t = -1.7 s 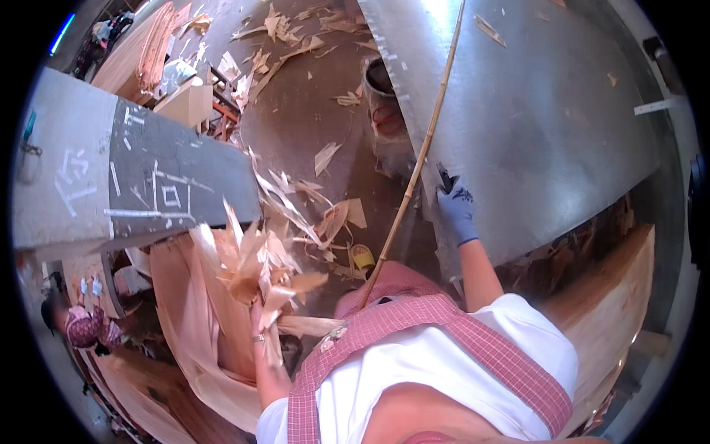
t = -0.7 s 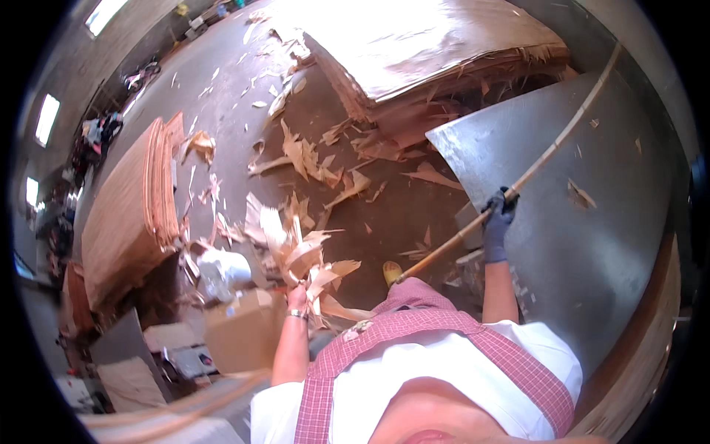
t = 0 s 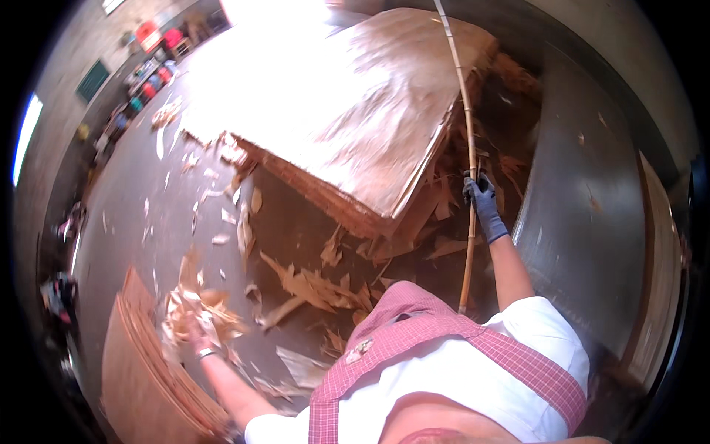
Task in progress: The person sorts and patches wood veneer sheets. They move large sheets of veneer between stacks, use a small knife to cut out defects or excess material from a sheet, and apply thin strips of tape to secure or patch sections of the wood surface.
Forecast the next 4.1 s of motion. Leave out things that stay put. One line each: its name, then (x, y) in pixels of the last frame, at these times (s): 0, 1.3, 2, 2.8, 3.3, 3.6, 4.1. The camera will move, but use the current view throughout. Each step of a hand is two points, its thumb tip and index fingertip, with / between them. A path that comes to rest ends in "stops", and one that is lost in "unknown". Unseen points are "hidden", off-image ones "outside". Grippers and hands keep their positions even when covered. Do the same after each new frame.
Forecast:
bunch of veneer scraps: (196, 311) (163, 111) stops
long bamboo stick: (472, 150) (341, 99) (314, 109) (274, 127) (319, 153) hidden hidden
small dark knife: (475, 178) (368, 164) (270, 78) (285, 121) (337, 141) (392, 182) (539, 239)
large pale veneer sheet: (355, 111) (348, 115) (334, 87) (326, 84) (351, 99) (381, 119) (491, 133)
left hand: (189, 311)/(191, 310) (281, 159)/(275, 163) (290, 170)/(290, 170) (252, 123)/(257, 132) (246, 139)/(253, 151) (262, 147)/(267, 150) (417, 163)/(421, 168)
right hand: (468, 178)/(467, 175) (365, 166)/(370, 170) (266, 78)/(272, 77) (278, 117)/(281, 126) (322, 135)/(328, 144) (377, 176)/(380, 181) (524, 229)/(533, 237)

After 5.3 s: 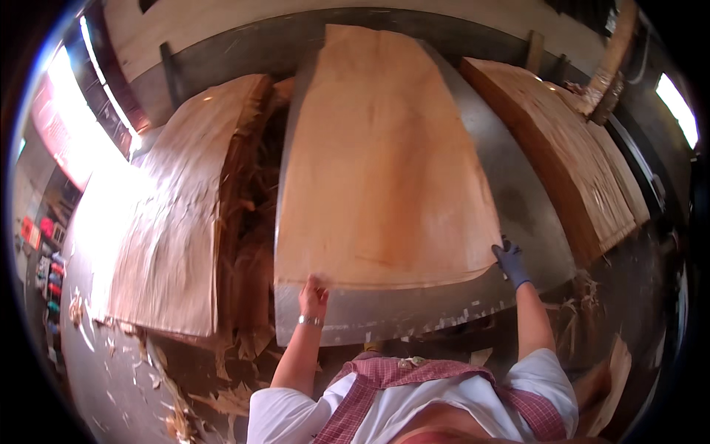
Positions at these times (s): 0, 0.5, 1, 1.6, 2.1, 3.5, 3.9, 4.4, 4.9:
long bamboo stick: hidden hidden (517, 294) (563, 275) (570, 275) hidden hidden hidden hidden
small dark knife: (505, 243) (530, 265) (522, 308) (567, 285) (575, 293) (568, 346) (593, 357) (591, 397) (617, 395)
large pale veneer sheet: (377, 166) (467, 168) (500, 182) (539, 188) (544, 192) (631, 316) stops
wide pink veneer sheet: hidden hidden hidden hidden hidden (576, 424) (576, 424) (583, 408) (612, 398)
left hand: (311, 275)/(314, 279) (351, 306)/(352, 311) (363, 313)/(366, 317) (367, 301)/(375, 307) (357, 306)/(363, 310) (572, 268)/(577, 256) (565, 272)/(569, 263) (603, 325)/(600, 321) (627, 371)/(624, 372)
right hand: (493, 247)/(498, 248) (523, 264)/(526, 262) (517, 308)/(520, 307) (562, 284)/(566, 286) (571, 291)/(576, 292) (568, 344)/(565, 346) (590, 358)/(597, 360) (591, 398)/(591, 401) (614, 399)/(618, 401)

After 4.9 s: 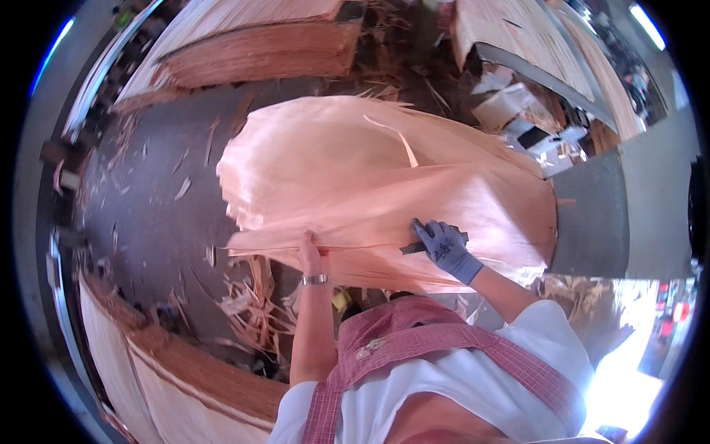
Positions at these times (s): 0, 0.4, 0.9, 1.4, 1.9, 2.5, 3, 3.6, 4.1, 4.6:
small dark knife: (419, 246) (397, 264) (414, 223) (405, 243) (405, 316) (461, 432) outside outside outside outside
wide pink veneer sheet: (388, 216) (380, 196) (413, 197) (444, 200) (444, 200) (444, 200) hidden hidden hidden hidden
narrow pink veneer strip: hidden hidden hidden (439, 267) (445, 324) (484, 398) outside outside hidden outside
left hand: (306, 228)/(312, 230) (285, 210)/(290, 208) (291, 239)/(290, 242) (369, 201)/(371, 188) (407, 274)/(400, 271) (481, 373)/(485, 366) outside unknown
right hand: (428, 242)/(416, 221) (390, 266)/(400, 238) (415, 230)/(417, 216) (406, 248)/(408, 244) (400, 320)/(412, 311) (459, 432)/(474, 432) outside outside outside outside

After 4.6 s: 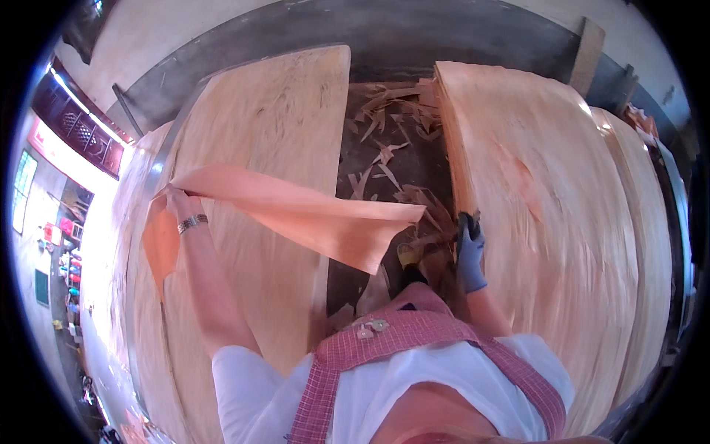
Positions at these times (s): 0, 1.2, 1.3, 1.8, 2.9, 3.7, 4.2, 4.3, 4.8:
small dark knife: (465, 225) (314, 74) (309, 72) (282, 39) (314, 66) (314, 65) (294, 94) (300, 88) (335, 57)
narrow pink veneer strip: (250, 194) (269, 123) (269, 123) (247, 86) (305, 130) (299, 120) (301, 127) stops
left hand: (167, 183)/(176, 182) (224, 125)/(226, 125) (221, 127)/(224, 127) (238, 100)/(237, 104) (304, 160)/(304, 161) (301, 99)/(284, 101) (297, 96)/(284, 97) (296, 94)/(285, 99) (298, 87)/(282, 99)
right hand: (462, 224)/(462, 216) (317, 70)/(315, 70) (312, 68)/(311, 69) (285, 37)/(278, 38) (314, 67)/(307, 63) (315, 66)/(308, 63) (302, 88)/(296, 91) (308, 82)/(300, 86) (337, 52)/(332, 57)

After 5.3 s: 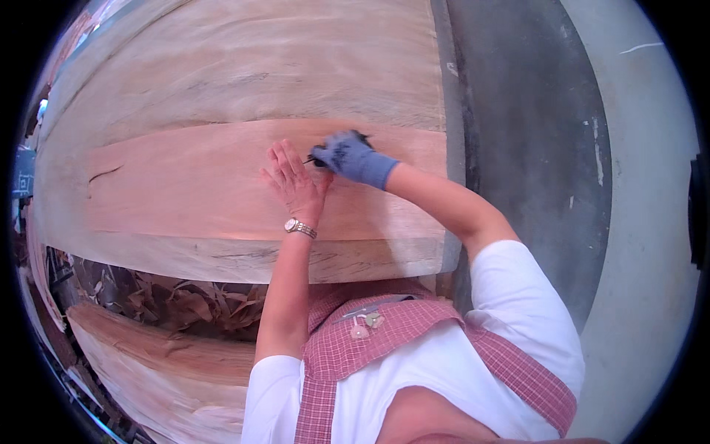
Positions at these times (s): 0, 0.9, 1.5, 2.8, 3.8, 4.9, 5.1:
small dark knife: (318, 159) (367, 193) (386, 194) (224, 140) (273, 112) (261, 156) (254, 113)
narrow pink veneer strip: (272, 180) (250, 185) (213, 202) (176, 175) (176, 175) (177, 185) (187, 184)
left hand: (329, 174)/(287, 142) (291, 149)/(277, 122) (209, 167)/(209, 167) (204, 141)/(195, 126) (222, 141)/(187, 121) (173, 141)/(170, 126) (174, 140)/(173, 132)
right hand: (332, 161)/(329, 156) (365, 194)/(370, 186) (385, 195)/(388, 182) (231, 151)/(232, 141) (277, 115)/(276, 109) (262, 159)/(267, 149) (253, 126)/(264, 115)

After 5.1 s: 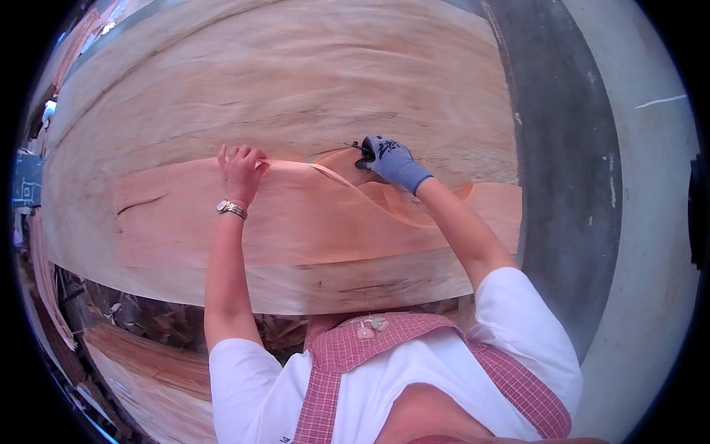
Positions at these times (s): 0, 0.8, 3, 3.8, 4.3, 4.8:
small dark knife: (362, 148) (335, 169) (305, 199) (310, 218) (306, 231) (300, 239)
narrow pink veneer strip: (275, 215) (236, 228) (185, 206) (185, 206) (198, 205) (195, 307)
left hand: (261, 166)/(261, 157) (196, 192)/(198, 190) (288, 218)/(245, 205) (283, 214)/(246, 193) (186, 172)/(187, 165) (148, 337)/(153, 332)
right hand: (362, 162)/(371, 151) (344, 189)/(341, 175) (312, 202)/(310, 198) (311, 225)/(314, 216) (312, 245)/(311, 231) (309, 244)/(304, 234)

